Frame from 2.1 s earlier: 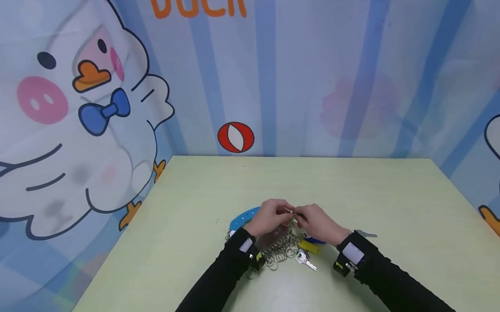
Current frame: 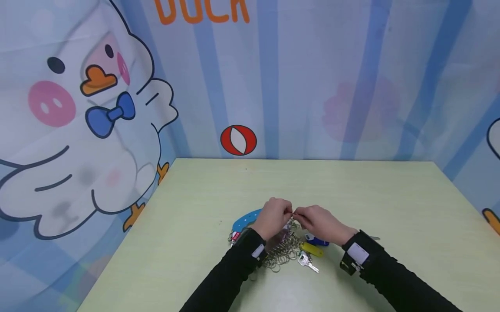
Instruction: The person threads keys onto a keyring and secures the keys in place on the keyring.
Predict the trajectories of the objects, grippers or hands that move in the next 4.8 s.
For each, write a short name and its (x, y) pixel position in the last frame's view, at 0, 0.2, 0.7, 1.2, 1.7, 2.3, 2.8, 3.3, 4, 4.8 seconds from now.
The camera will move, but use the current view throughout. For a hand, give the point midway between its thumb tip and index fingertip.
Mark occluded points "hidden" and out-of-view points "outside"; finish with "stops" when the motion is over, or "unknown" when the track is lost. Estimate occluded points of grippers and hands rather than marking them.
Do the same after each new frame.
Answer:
right hand: (291, 215) (291, 216) (290, 218) (290, 216) (292, 217) (292, 221) (295, 218) (291, 215) (306, 213) (306, 214)

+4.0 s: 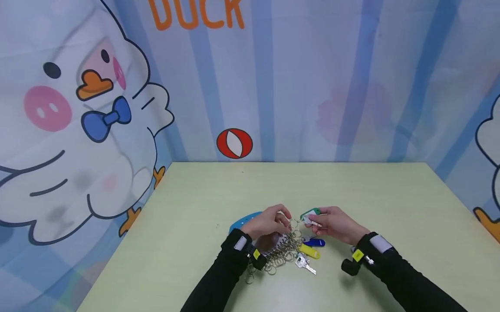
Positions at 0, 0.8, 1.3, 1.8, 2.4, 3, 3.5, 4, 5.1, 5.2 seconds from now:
key with green tag: (310, 217) (309, 218) (309, 226) (299, 222) (299, 222) (299, 222) (299, 222) (299, 222) hidden hidden
key with red tag: hidden hidden hidden hidden (352, 233) (327, 219) (309, 225) (302, 226) stops

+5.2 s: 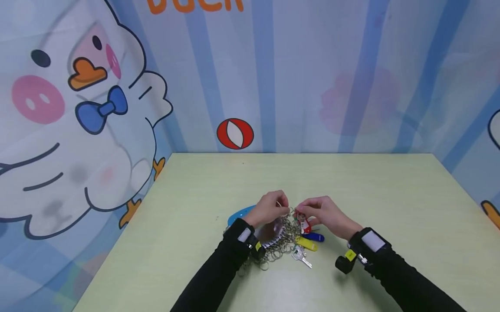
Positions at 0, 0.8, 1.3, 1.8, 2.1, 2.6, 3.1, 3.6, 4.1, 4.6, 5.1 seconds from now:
key with red tag: (305, 224) (302, 227) (297, 229) (297, 229) (298, 230) (302, 227) (302, 227) (302, 225) (301, 222) (295, 226) (294, 225)

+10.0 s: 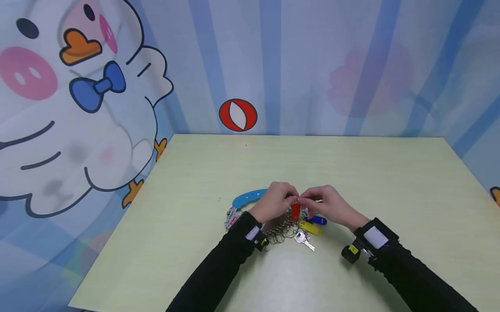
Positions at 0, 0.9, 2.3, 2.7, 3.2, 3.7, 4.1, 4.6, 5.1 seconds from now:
key with red tag: (297, 211) (298, 212) (299, 213) (299, 213) (297, 212) (295, 212) (296, 212) (298, 209) (305, 204)

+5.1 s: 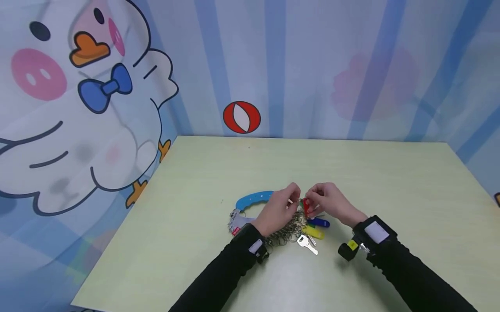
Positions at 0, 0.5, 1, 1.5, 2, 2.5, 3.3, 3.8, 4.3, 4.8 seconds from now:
left hand: (294, 198) (293, 196) (296, 196) (289, 193) (291, 195) (294, 198) (294, 195) (290, 192) (289, 193) (284, 196)
right hand: (301, 195) (296, 200) (297, 200) (298, 201) (297, 201) (297, 191) (294, 192) (291, 197) (287, 197) (289, 201)

